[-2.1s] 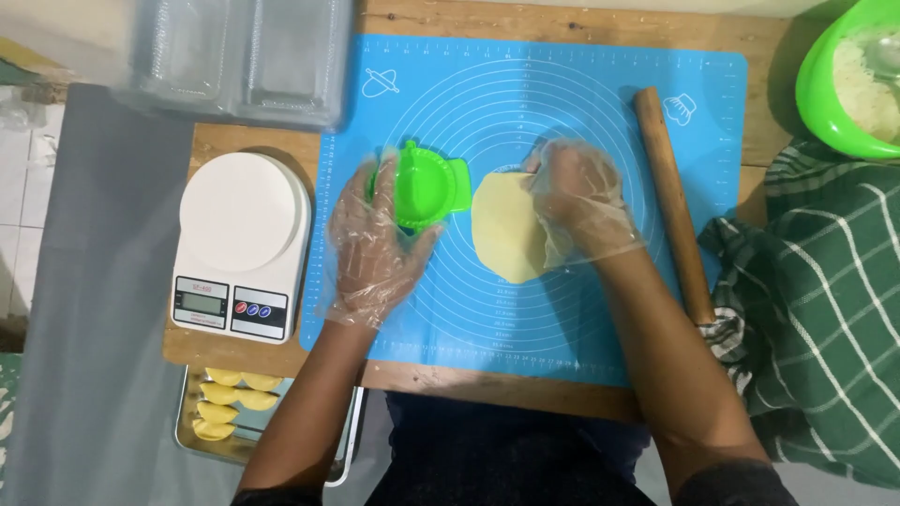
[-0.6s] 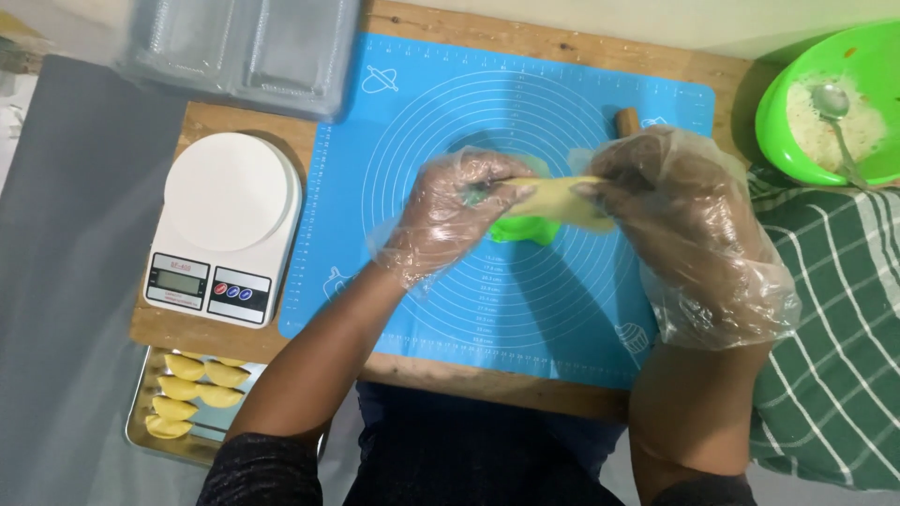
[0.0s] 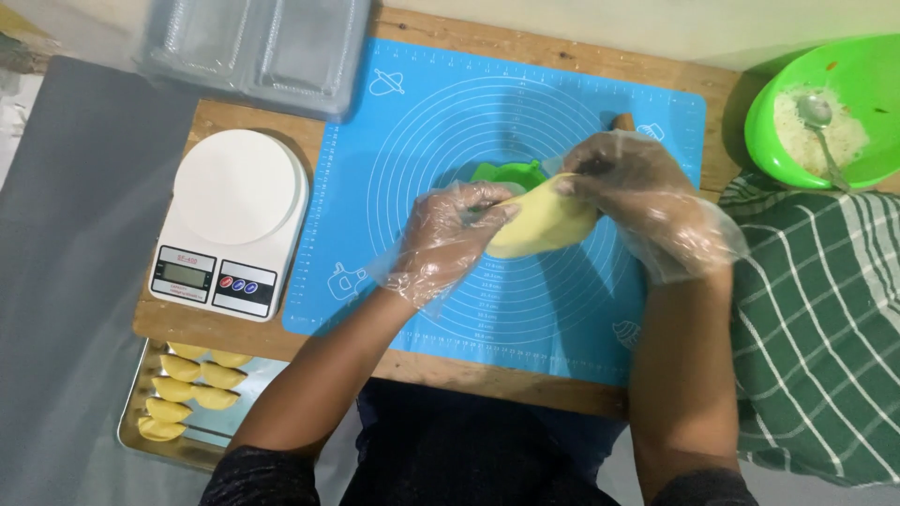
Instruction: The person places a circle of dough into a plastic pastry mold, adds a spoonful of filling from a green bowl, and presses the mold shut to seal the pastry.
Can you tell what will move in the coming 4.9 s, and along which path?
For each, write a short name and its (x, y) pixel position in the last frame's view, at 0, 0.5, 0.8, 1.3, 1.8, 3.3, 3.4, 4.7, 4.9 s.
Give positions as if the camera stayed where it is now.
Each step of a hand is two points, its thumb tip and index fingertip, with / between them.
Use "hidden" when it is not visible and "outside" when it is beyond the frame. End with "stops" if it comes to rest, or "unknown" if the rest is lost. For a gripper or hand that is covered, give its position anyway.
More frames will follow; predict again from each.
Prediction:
pale yellow dough circle: (540, 221) (524, 196) (520, 194) (520, 192) (520, 191) (526, 202) (524, 203) (522, 221) (525, 221)
left hand: (512, 209)/(514, 193) (497, 172)/(500, 163) (494, 168)/(493, 163) (495, 166)/(496, 161) (496, 160)/(493, 161) (525, 164)/(559, 142) (536, 166)/(555, 157) (526, 179)/(532, 177) (526, 177)/(531, 177)
right hand: (555, 184)/(561, 180) (546, 157)/(545, 145) (539, 152)/(537, 143) (541, 146)/(541, 142) (539, 180)/(563, 164) (558, 189)/(571, 203) (555, 196)/(568, 207) (556, 202)/(562, 201) (559, 201)/(565, 201)

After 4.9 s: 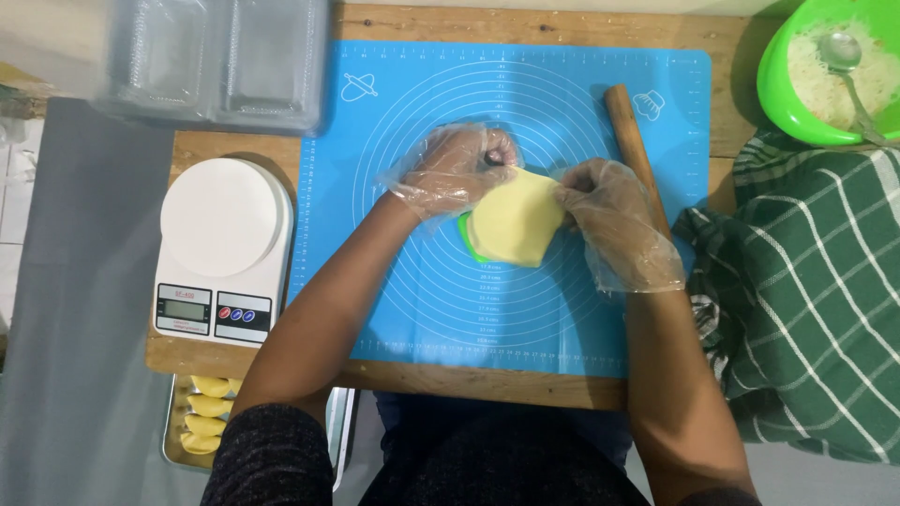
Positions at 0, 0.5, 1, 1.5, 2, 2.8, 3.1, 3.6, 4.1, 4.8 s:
pale yellow dough circle: (516, 218) (522, 212) (523, 214) (524, 185) (492, 164) (481, 157) (481, 156) (483, 152) stops
green plastic pastry mold: (485, 233) (514, 216) (520, 215) (523, 185) (490, 164) (473, 159) (473, 159) (477, 154) stops
left hand: (511, 173)/(517, 171) (500, 168)/(502, 167) (496, 186)/(495, 178) (499, 167)/(498, 159) (463, 147)/(471, 135) (449, 151)/(455, 136) (447, 150)/(452, 133) (450, 148)/(454, 125) (450, 134)/(455, 113) (455, 133)/(466, 113)
right hand: (550, 193)/(558, 190) (578, 172)/(574, 196) (548, 188)/(559, 182) (545, 191)/(559, 159) (531, 175)/(541, 144) (485, 211)/(486, 190) (481, 205)/(473, 188) (477, 205)/(468, 189) (473, 204)/(470, 191) (460, 214)/(468, 175)

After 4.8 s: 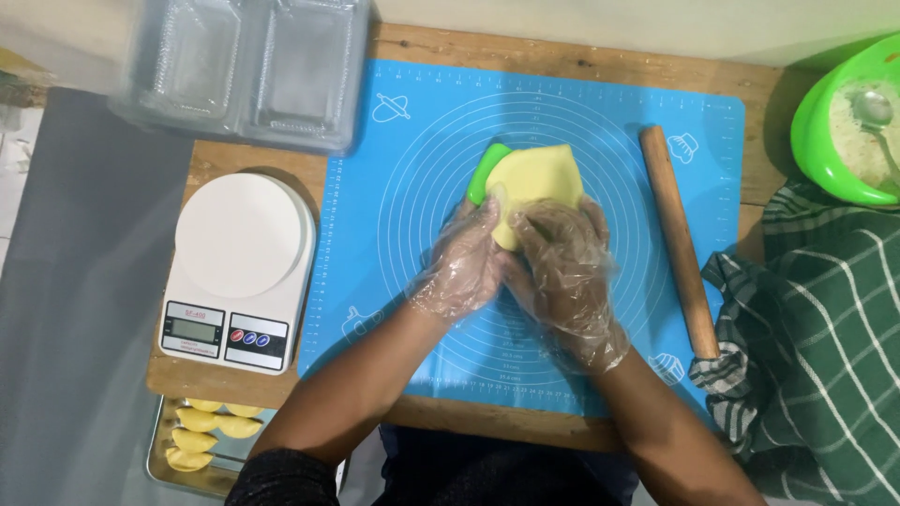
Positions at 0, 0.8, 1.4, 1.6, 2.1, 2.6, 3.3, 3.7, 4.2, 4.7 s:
left hand: (507, 176)/(511, 150) (511, 183)/(510, 161) (527, 197)/(524, 166) (512, 190)/(510, 173) (500, 187)/(519, 182) (505, 174)/(526, 164) (490, 170)/(520, 160) (470, 170)/(514, 151) (481, 175)/(520, 162) (484, 173)/(518, 181)
right hand: (498, 252)/(512, 216) (508, 244)/(516, 225) (497, 256)/(517, 221) (508, 253)/(514, 222) (501, 253)/(510, 217) (510, 252)/(506, 233) (512, 240)/(518, 225) (514, 244)/(518, 228) (508, 259)/(518, 221) (491, 261)/(511, 213)

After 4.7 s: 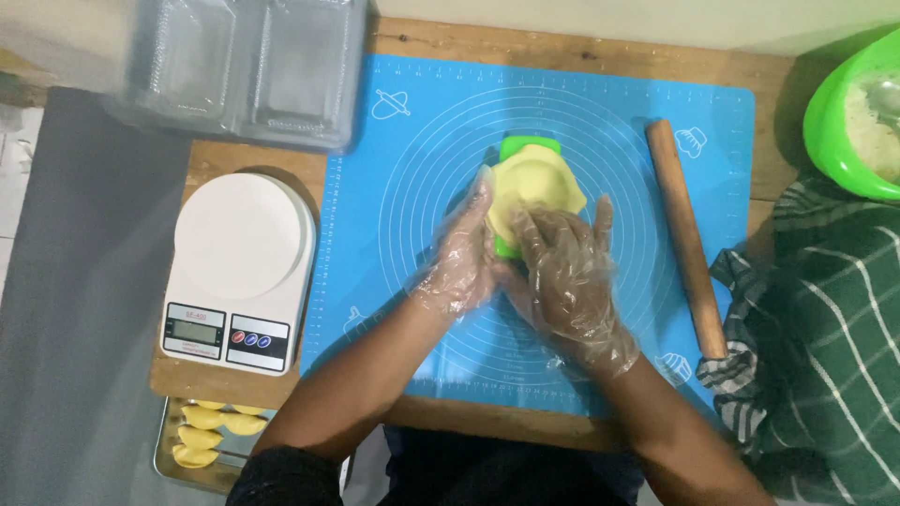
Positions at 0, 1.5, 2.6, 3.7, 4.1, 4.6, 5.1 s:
pale yellow dough circle: (534, 193) (538, 190) (533, 196) (543, 196) (537, 203) (539, 200) (515, 186)
left hand: (486, 171)/(521, 179) (482, 180)/(521, 174) (465, 157)/(518, 146) (498, 173)/(540, 182) (493, 175)/(526, 169) (501, 170)/(542, 178) (469, 176)/(508, 138)
right hand: (494, 260)/(514, 211) (500, 248)/(514, 213) (498, 251)/(522, 209) (505, 253)/(510, 213) (499, 257)/(517, 232) (494, 250)/(512, 223) (846, 167)/outside

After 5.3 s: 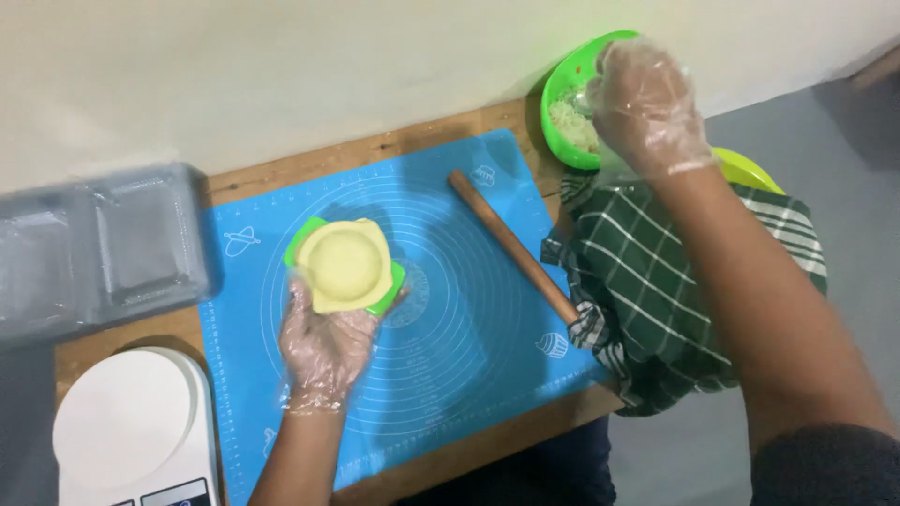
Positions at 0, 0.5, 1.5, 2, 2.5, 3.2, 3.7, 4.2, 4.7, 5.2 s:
pale yellow dough circle: (345, 264) (318, 257) (417, 221) (438, 217) (459, 196) (514, 156) (549, 122) (549, 134) (552, 135) (531, 140)
green plastic pastry mold: (345, 267) (322, 257) (420, 223) (440, 218) (460, 199) (514, 160) (548, 126) (552, 139) (551, 139) (530, 146)
metal spoon: (586, 105) (608, 106) (625, 94) (633, 88) (647, 72) (656, 38) outside (605, 97) (643, 63) (649, 91)
left hand: (295, 279)/(327, 230) (266, 264)/(291, 221) (378, 222)/(395, 191) (387, 199)/(417, 185) (413, 180)/(442, 162) (480, 146)/(496, 118) (510, 107)/(537, 98) (512, 113)/(540, 114) (511, 116)/(538, 110) (487, 117)/(517, 113)
right hand: (607, 89)/(605, 89) (630, 111)/(641, 112) (616, 72)/(614, 37) (599, 102)/(611, 97) (611, 88)/(619, 85) (630, 36)/(648, 67) outside (597, 95)/(586, 90) (637, 72)/(646, 67) (590, 69)/(620, 74)

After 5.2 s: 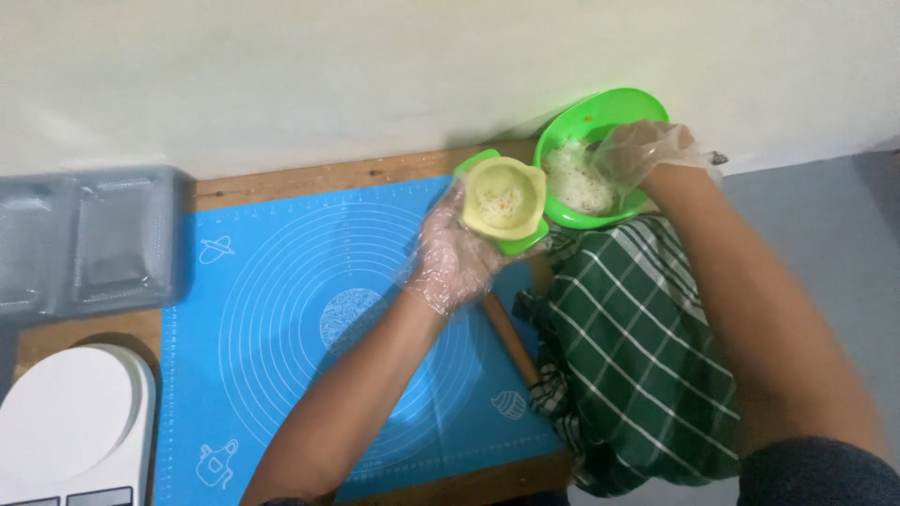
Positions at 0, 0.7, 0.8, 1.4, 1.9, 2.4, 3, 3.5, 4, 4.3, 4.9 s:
pale yellow dough circle: (503, 197) (518, 197) (519, 196) (523, 196) (524, 197) (521, 199) (523, 198) (523, 197) (505, 190) stops
green plastic pastry mold: (502, 202) (517, 201) (518, 200) (521, 200) (523, 202) (520, 203) (522, 202) (522, 201) (503, 194) stops
metal spoon: (647, 156) (696, 113) (697, 112) (691, 122) (658, 152) (642, 171) (693, 127) (696, 130) (671, 142) (606, 155) (635, 150)
left hand: (458, 169)/(494, 167) (477, 174)/(509, 158) (476, 173)/(513, 162) (482, 173)/(513, 159) (482, 175)/(515, 168) (478, 174)/(508, 172) (482, 175)/(512, 160) (483, 175)/(512, 161) (462, 169)/(494, 156) (460, 170)/(496, 165) (470, 171)/(500, 158)
right hand: (576, 131)/(612, 138) (619, 108)/(671, 126) (618, 107)/(670, 139) (621, 108)/(663, 133) (583, 152)/(635, 153) (595, 149)/(634, 173) (625, 112)/(669, 142) (634, 125)/(675, 165) (602, 128)/(641, 168) (559, 153)/(592, 164) (580, 149)/(616, 169)

